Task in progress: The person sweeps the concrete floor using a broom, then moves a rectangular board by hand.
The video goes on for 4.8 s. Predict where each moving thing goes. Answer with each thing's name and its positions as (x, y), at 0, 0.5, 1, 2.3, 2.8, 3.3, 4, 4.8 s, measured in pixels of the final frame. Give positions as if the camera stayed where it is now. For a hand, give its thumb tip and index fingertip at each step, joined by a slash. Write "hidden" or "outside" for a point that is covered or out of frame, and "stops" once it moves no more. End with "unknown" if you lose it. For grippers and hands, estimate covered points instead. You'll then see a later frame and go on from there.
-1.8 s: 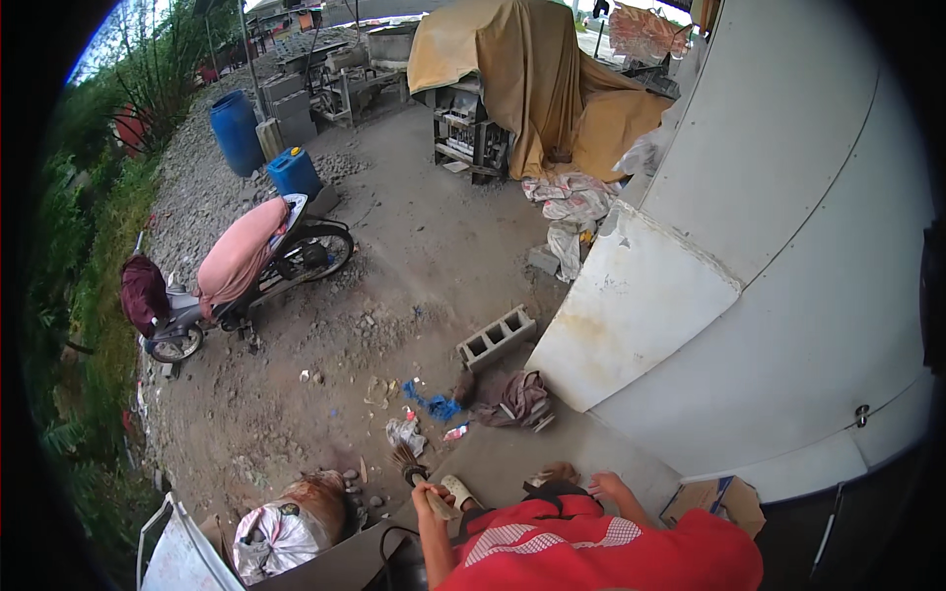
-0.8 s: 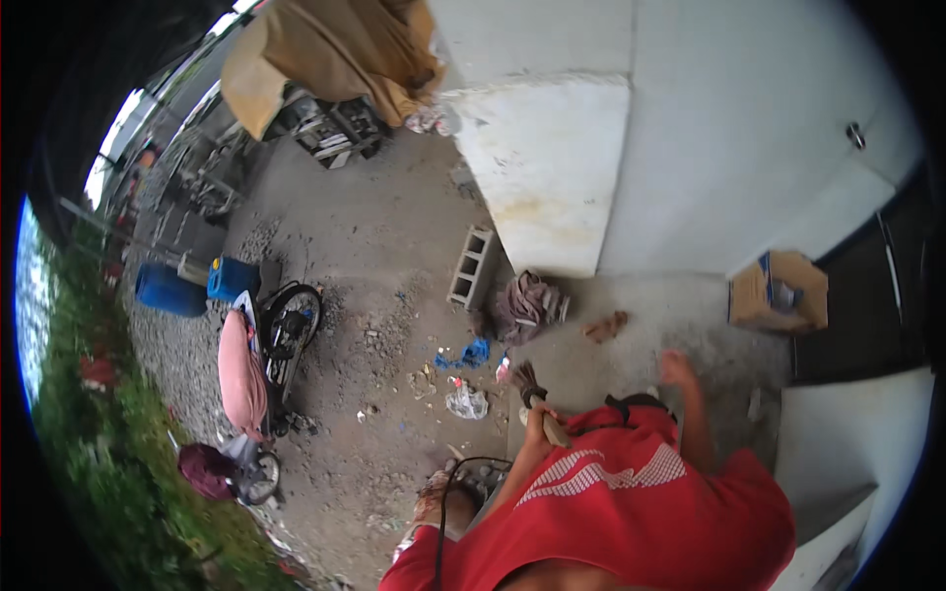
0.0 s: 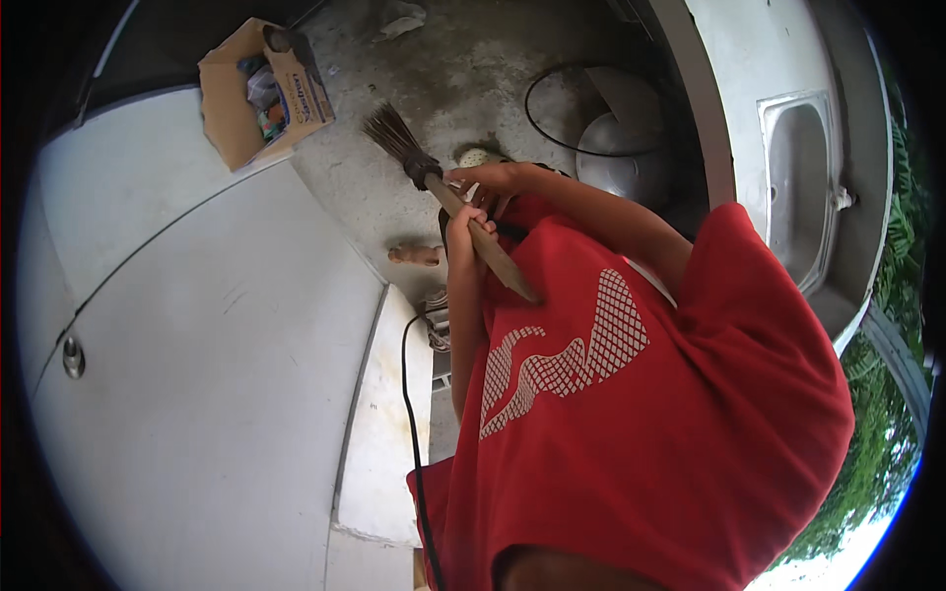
stick broom with wooden handle: (435, 183) (520, 91) (605, 47) (595, 11) (562, 32) (541, 19) (533, 13) (534, 40)
left hand: (476, 209)/(475, 210) (518, 144)/(523, 147) (470, 102)/(481, 107) (606, 47)/(615, 59) (581, 82)/(590, 92) (577, 66)/(586, 75) (556, 50)/(568, 61) (558, 88)/(569, 100)
right hand: (452, 180)/(468, 200) (514, 118)/(514, 123) (600, 58)/(607, 51) (593, 41)/(602, 27) (566, 63)/(576, 49) (549, 43)/(560, 36) (540, 45)/(548, 30) (537, 71)/(549, 57)

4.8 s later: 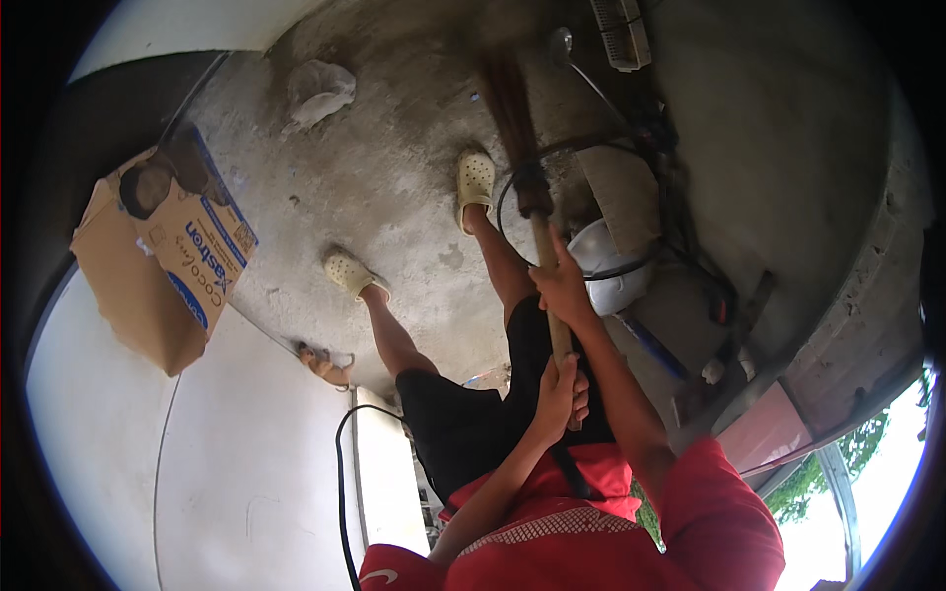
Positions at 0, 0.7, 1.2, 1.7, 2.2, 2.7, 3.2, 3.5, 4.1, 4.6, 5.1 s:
stick broom with wooden handle: (535, 204) (496, 207) (442, 247) (484, 221) (504, 168) (403, 243) (392, 269) (390, 268) (421, 273) (508, 180) (484, 135)
metal ladle: (585, 77) (585, 77) (585, 77) (585, 77) (585, 77) (585, 77) (602, 86) (651, 92) stops
left hand: (569, 350)/(579, 352) (534, 361)/(545, 368) (513, 377)/(526, 383) (517, 349)/(525, 358) (527, 331)/(536, 339) (460, 372)/(462, 382) (478, 387)/(471, 383) (479, 383)/(472, 380) (501, 399)/(493, 398) (572, 357)/(563, 362) (514, 251)/(529, 266)
right hand: (536, 268)/(552, 224) (503, 273)/(517, 221) (474, 302)/(476, 250) (491, 265)/(508, 217) (500, 222)/(514, 190) (553, 81)/(567, 82) (586, 67)/(593, 71) (656, 67)/(656, 74) (557, 156)/(554, 152) (511, 234)/(537, 197) (488, 178)/(514, 148)

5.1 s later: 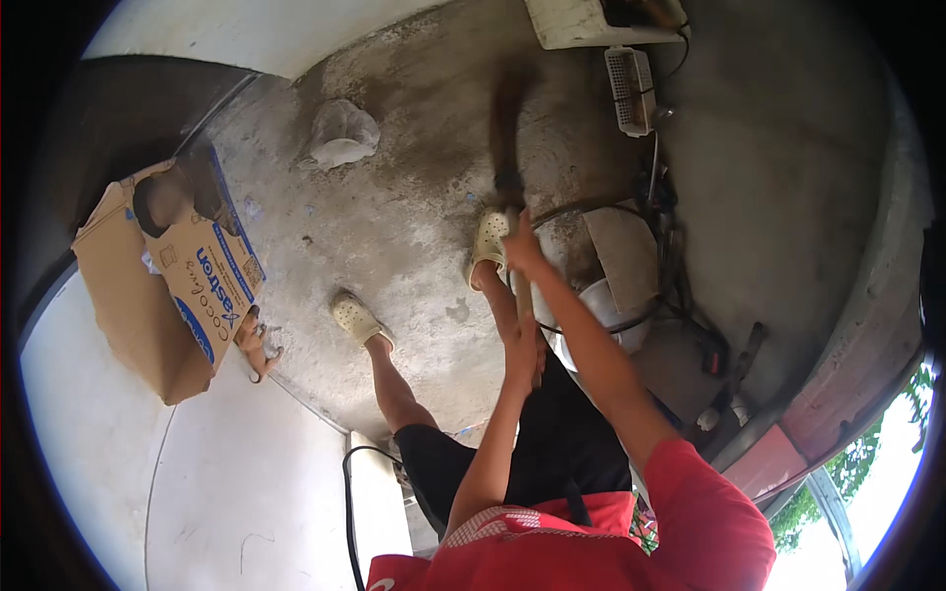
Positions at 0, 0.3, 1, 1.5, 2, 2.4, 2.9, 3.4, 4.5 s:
stick broom with wooden handle: (511, 199) (608, 228) (582, 208) (454, 205) (473, 88) (500, 224) (431, 273) (399, 196) (391, 334)
left hand: (538, 314)/(548, 329) (621, 358)/(625, 375) (585, 350)/(588, 370) (474, 379)/(487, 399) (456, 199)/(475, 221) (478, 409)/(497, 434) (486, 404)/(511, 431) (460, 286)/(498, 303) (437, 454)/(462, 467)
right hand: (510, 241)/(534, 211) (592, 268)/(614, 238) (561, 250)/(588, 224) (436, 260)/(471, 221) (442, 137)/(463, 110) (468, 286)/(497, 250) (443, 321)/(452, 281) (432, 240)/(428, 192) (411, 389)/(415, 349)

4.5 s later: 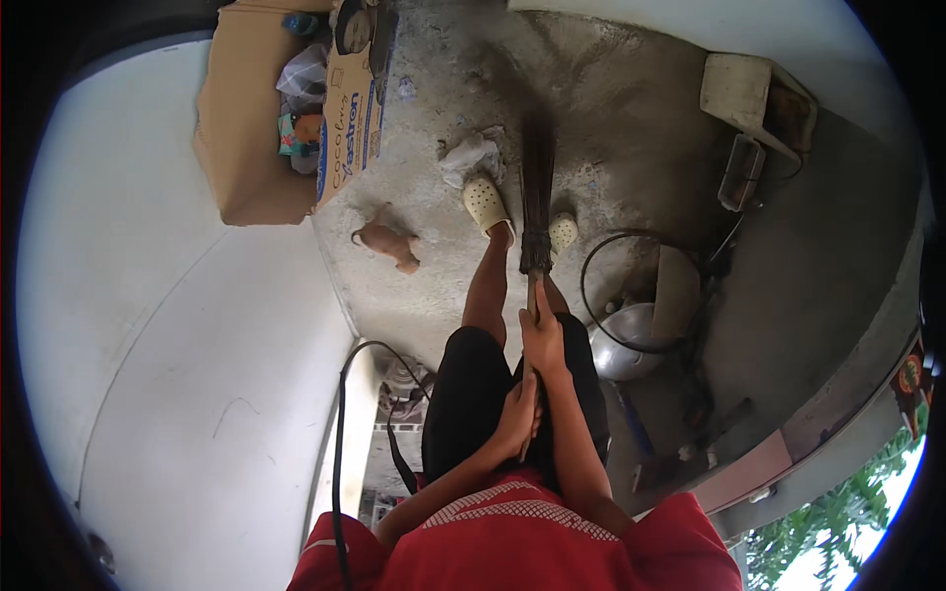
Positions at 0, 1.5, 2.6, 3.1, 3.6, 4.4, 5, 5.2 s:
stick broom with wooden handle: (535, 254) (465, 270) (522, 168) (450, 240) (560, 103) (443, 180) (467, 352) (458, 320)
left hand: (530, 371)/(540, 391) (391, 327)/(383, 353) (488, 191)/(473, 204) (428, 268)/(413, 273) (535, 124)/(515, 130) (420, 218)/(404, 230) (447, 377)/(432, 386) (431, 348)/(417, 360)
right hand: (524, 308)/(541, 277) (410, 311)/(437, 298) (431, 271)/(455, 239) (366, 294)/(369, 288) (479, 144)/(477, 140) (369, 243)/(367, 246) (404, 404)/(400, 403) (391, 403)/(393, 392)

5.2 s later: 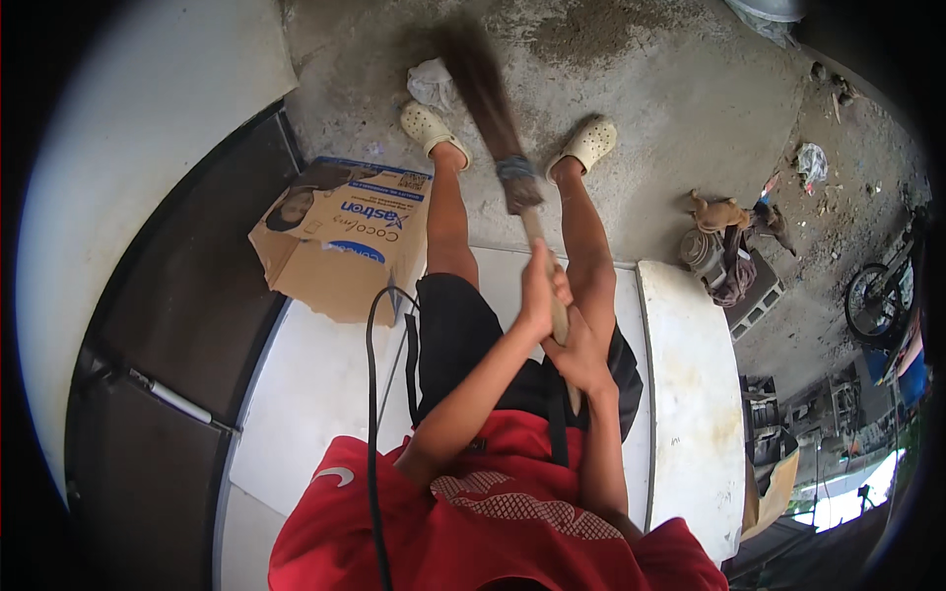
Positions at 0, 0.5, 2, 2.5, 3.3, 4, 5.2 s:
stick broom with wooden handle: (520, 189) (658, 201) (530, 139) (817, 260) (747, 165) (741, 127) (598, 16)
crumpled translucent white plastic bag: (432, 83) (643, 59) (807, 203) stops
left hand: (534, 241)/(551, 262) (666, 233)/(667, 260) (525, 152)/(540, 174) (803, 283)/(794, 300) (743, 193)/(735, 204) (722, 130)/(729, 154) (620, 76)/(627, 101)
right hand: (548, 334)/(558, 318) (661, 319)/(665, 296) (599, 261)/(589, 208) (788, 349)/(793, 329) (756, 274)/(757, 251) (765, 226)/(759, 190) (668, 228)/(666, 175)

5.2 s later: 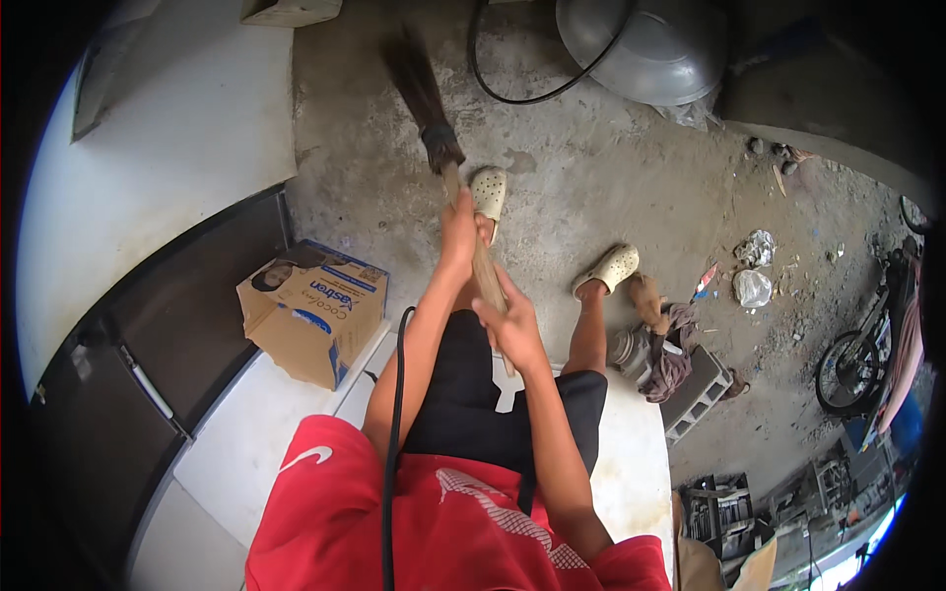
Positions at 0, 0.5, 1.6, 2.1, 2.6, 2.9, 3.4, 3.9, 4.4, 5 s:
stick broom with wooden handle: (442, 151) (485, 167) (477, 224) (681, 286) (680, 303) (697, 299) (667, 322) (769, 306) (728, 318) (776, 349)
left hand: (468, 194)/(479, 212) (498, 204)/(502, 225) (485, 268)/(497, 285) (667, 302)/(659, 321) (657, 331)/(647, 344) (679, 310)/(673, 325) (655, 353)/(648, 362) (748, 331)/(740, 335) (711, 355)/(707, 356) (748, 389)/(746, 386)
right hand: (484, 308)/(495, 269) (458, 300)/(484, 274) (483, 384)/(505, 336) (650, 390)/(661, 368) (640, 419)/(642, 395) (688, 383)/(691, 364) (656, 444)/(672, 398) (740, 378)/(744, 367) (721, 431)/(721, 390) (733, 433)/(748, 405)

